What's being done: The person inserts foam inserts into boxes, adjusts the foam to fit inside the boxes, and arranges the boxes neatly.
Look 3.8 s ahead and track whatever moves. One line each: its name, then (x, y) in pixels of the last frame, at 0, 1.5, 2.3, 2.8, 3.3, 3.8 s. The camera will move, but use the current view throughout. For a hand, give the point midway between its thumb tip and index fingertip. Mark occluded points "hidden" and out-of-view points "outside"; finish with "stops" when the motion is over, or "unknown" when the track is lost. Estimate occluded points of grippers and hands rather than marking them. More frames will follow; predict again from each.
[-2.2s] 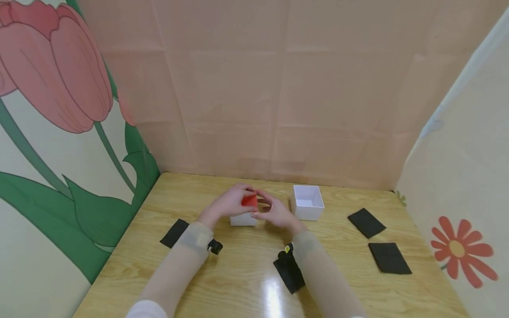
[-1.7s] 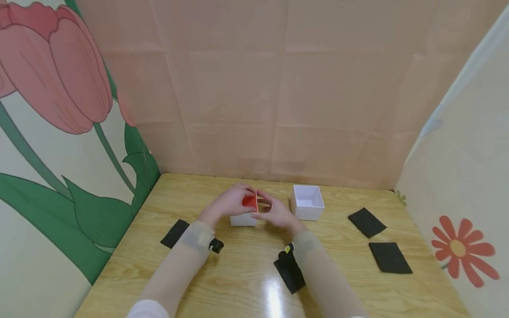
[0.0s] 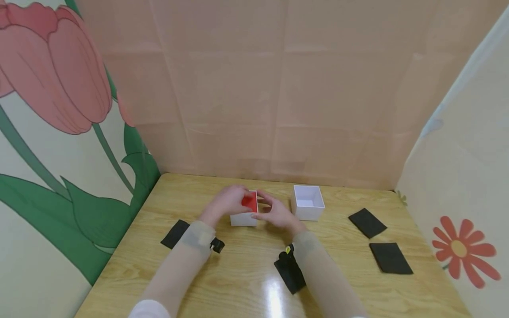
black foam square: (177, 234) (177, 234) (177, 234) (177, 234) (189, 232) (189, 231)
left hand: (261, 205) (262, 203) (243, 197) (212, 207) (198, 226) (198, 231)
right hand: (263, 202) (263, 201) (272, 196) (297, 199) (328, 189) (332, 195)

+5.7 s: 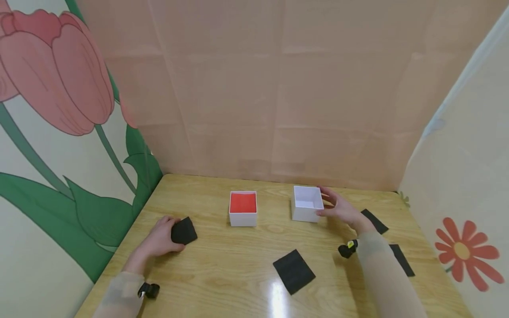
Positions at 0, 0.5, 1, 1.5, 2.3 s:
black foam square: (183, 231) (184, 228) (191, 216) (240, 198) (293, 198)
left hand: (191, 234) (193, 229) (203, 216) (250, 200) (300, 199)

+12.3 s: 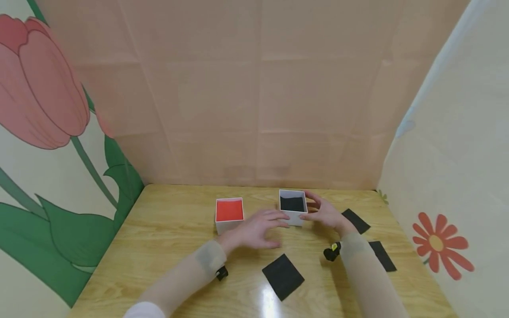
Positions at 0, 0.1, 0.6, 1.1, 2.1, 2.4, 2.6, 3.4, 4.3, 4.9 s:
black foam square: (283, 276) (283, 276) (283, 276) (284, 277) (282, 277) (280, 275) (280, 274) (282, 257) (287, 212) (289, 200)
left hand: (295, 237) (295, 243) (292, 271) (291, 275) (287, 274) (287, 272) (287, 270) (290, 255) (294, 211) (294, 199)

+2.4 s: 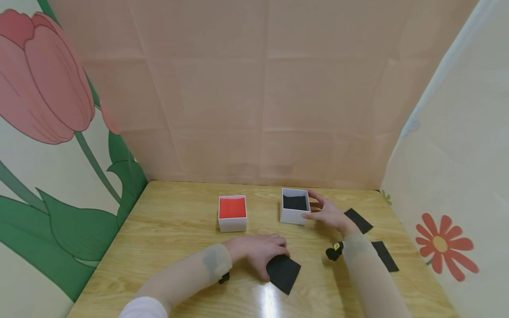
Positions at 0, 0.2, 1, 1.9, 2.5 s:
black foam square: (282, 273) (282, 273) (284, 255) (290, 210) (292, 198)
left hand: (288, 270) (289, 269) (292, 253) (296, 209) (297, 198)

